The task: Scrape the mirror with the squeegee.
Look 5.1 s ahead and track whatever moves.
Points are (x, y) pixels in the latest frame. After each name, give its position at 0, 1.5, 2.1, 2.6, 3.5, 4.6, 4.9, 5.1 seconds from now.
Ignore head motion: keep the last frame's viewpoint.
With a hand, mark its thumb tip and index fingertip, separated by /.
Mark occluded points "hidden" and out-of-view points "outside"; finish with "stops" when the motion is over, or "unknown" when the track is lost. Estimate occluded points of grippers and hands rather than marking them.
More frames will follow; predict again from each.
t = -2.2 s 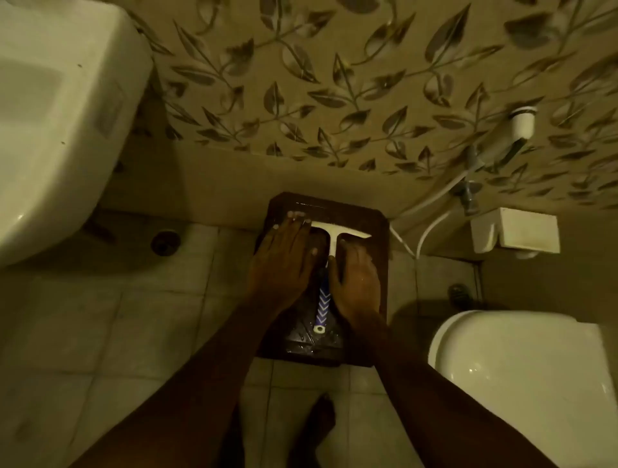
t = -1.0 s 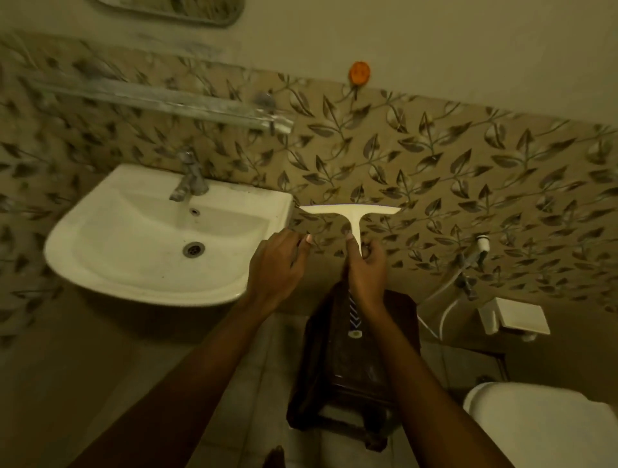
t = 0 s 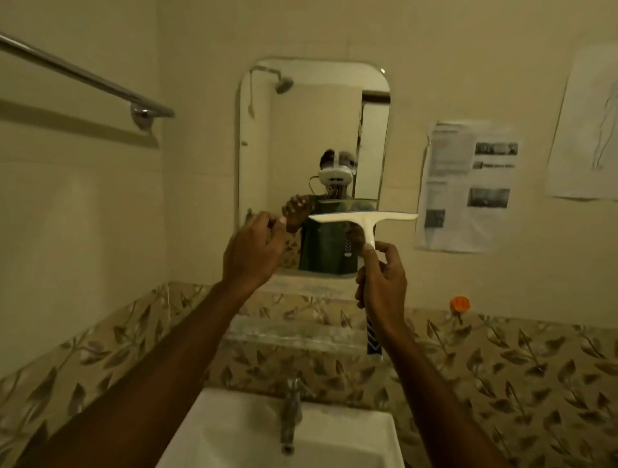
white squeegee with blue striped handle: (370, 247) (350, 141) (360, 128) (366, 94) (352, 170) (351, 162) (348, 174) (351, 144)
left hand: (282, 217)/(281, 225) (235, 110)/(244, 127) (235, 113)/(241, 131) (233, 114)/(242, 131) (233, 113)/(242, 129) (234, 114)/(243, 131) (231, 121)/(238, 141) (235, 129)/(243, 137)
right hand: (369, 246)/(363, 244) (348, 130)/(344, 153) (350, 111)/(358, 135) (355, 73)/(366, 98) (350, 156)/(349, 179) (349, 150)/(347, 172) (347, 164)/(344, 186) (349, 129)/(347, 153)

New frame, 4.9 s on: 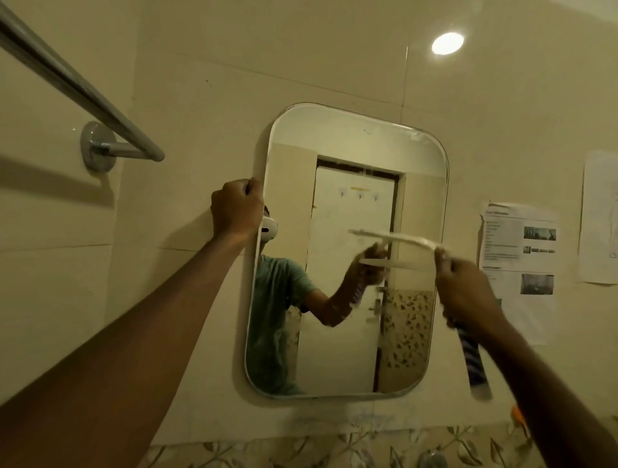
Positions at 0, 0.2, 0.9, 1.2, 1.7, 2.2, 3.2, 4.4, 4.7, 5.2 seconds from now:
white squeegee with blue striped handle: (443, 265) (444, 225) (444, 255) (421, 326) (424, 343) (431, 307) (392, 253) (426, 225) (445, 180) (436, 228)
left hand: (253, 176)/(258, 205) (257, 188)/(266, 200) (263, 176)/(263, 206) (258, 197)/(258, 219) (256, 224)/(252, 243) (257, 224)/(250, 240) (256, 223)/(252, 249) stops
right hand: (435, 251)/(428, 279) (437, 206)/(428, 235) (436, 240)/(428, 271) (420, 322)/(409, 349) (421, 339)/(408, 365) (426, 303)/(414, 330) (388, 238)/(381, 270) (413, 209)/(413, 234) (436, 155)/(434, 189) (423, 210)/(423, 241)

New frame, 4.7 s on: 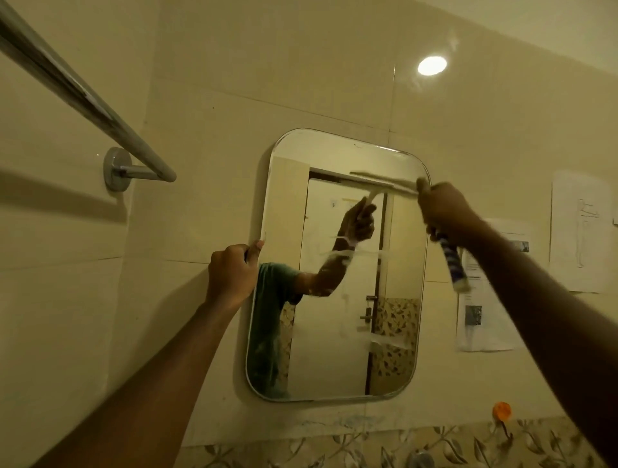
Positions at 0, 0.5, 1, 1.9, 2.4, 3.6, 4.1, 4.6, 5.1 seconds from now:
white squeegee with blue striped handle: (427, 201) (419, 243) (388, 297) (372, 173) (348, 243) (324, 301) (324, 289) (377, 265) (407, 256)
left hand: (258, 239)/(252, 265) (258, 239)/(253, 265) (258, 239)/(251, 266) (246, 236)/(254, 267) (242, 240)/(252, 263) (232, 241)/(256, 260) (234, 238)/(256, 258) (246, 241)/(256, 267) (247, 243)/(255, 268)
right hand: (418, 178)/(417, 208) (408, 227)/(408, 255) (382, 284)/(378, 314) (365, 151)/(363, 179) (341, 226)/(338, 256) (314, 301)/(311, 327) (316, 284)/(312, 310) (375, 253)/(366, 284) (402, 243)/(394, 272)

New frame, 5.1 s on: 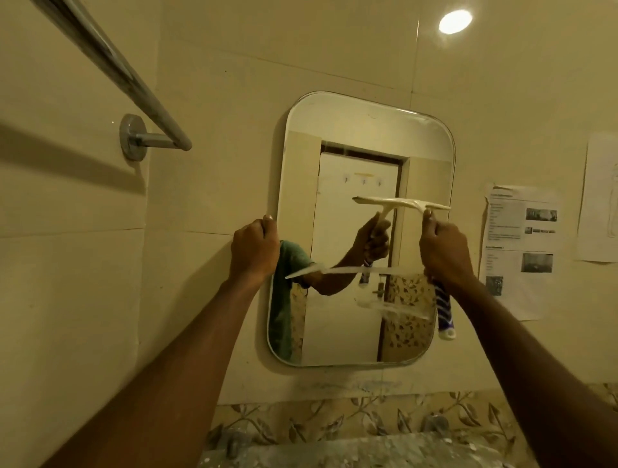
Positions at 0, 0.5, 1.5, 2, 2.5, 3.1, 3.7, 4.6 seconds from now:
white squeegee with blue striped handle: (430, 224) (388, 272) (333, 357) (405, 309) (408, 270) (437, 193) (415, 285) (395, 169)
left hand: (265, 214)/(274, 238) (262, 216)/(275, 240) (260, 221)/(276, 239) (266, 226)/(275, 245) (270, 214)/(274, 240) (279, 158)/(280, 181) (274, 157)/(279, 176) (271, 159)/(281, 177)
right hand: (425, 211)/(416, 240) (388, 263)/(375, 293) (327, 355)/(322, 385) (405, 303)/(391, 328) (406, 263)/(394, 290) (436, 176)/(424, 210) (413, 277)/(403, 308) (392, 147)/(383, 178)

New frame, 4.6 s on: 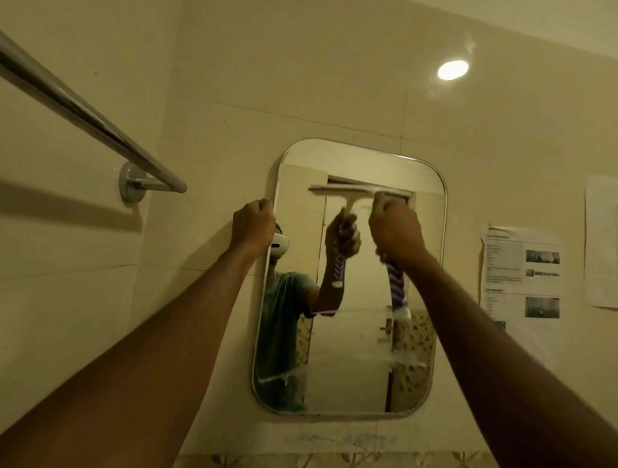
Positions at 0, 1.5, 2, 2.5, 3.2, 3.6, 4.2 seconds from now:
white squeegee with blue striped handle: (380, 212) (341, 233) (395, 177) (415, 195) (433, 237) (402, 351) (341, 366)
left hand: (263, 200)/(272, 217) (252, 187)/(279, 213) (258, 190)/(274, 212) (261, 195)/(270, 221) (262, 217)/(270, 237) (262, 230)/(271, 246) (261, 237)/(266, 254)
right hand: (377, 191)/(369, 221) (334, 223)/(328, 249) (390, 157)/(386, 188) (410, 173)/(405, 203) (428, 217)/(420, 248) (397, 342)/(383, 369) (338, 357)/(326, 394)

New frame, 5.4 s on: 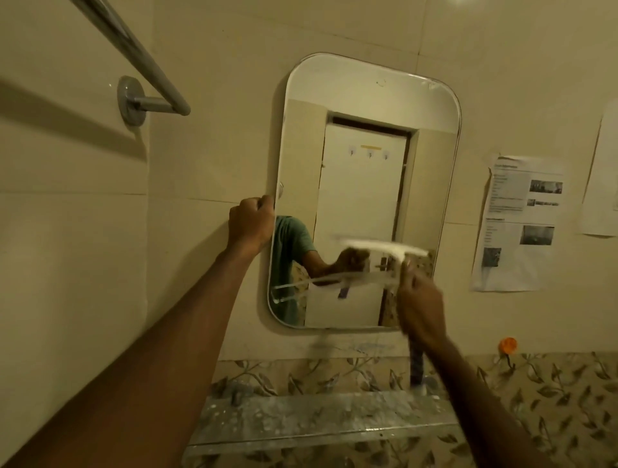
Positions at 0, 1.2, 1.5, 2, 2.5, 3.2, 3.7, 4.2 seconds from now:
white squeegee with blue striped handle: (406, 270) (437, 300) (411, 308) (378, 281) (354, 272) (319, 335) (343, 303) (389, 170)
left hand: (268, 194)/(276, 215) (268, 200)/(276, 223) (267, 202)/(274, 225) (268, 206)/(275, 225) (264, 216)/(273, 238) (260, 214)/(273, 236) (263, 218)/(274, 240) (276, 139)/(280, 168)
right hand: (404, 263)/(390, 289) (436, 295)/(418, 323) (411, 307)/(393, 331) (376, 280)/(364, 309) (354, 268)/(344, 299) (316, 336)/(309, 362) (338, 305)/(328, 333) (387, 148)/(376, 185)

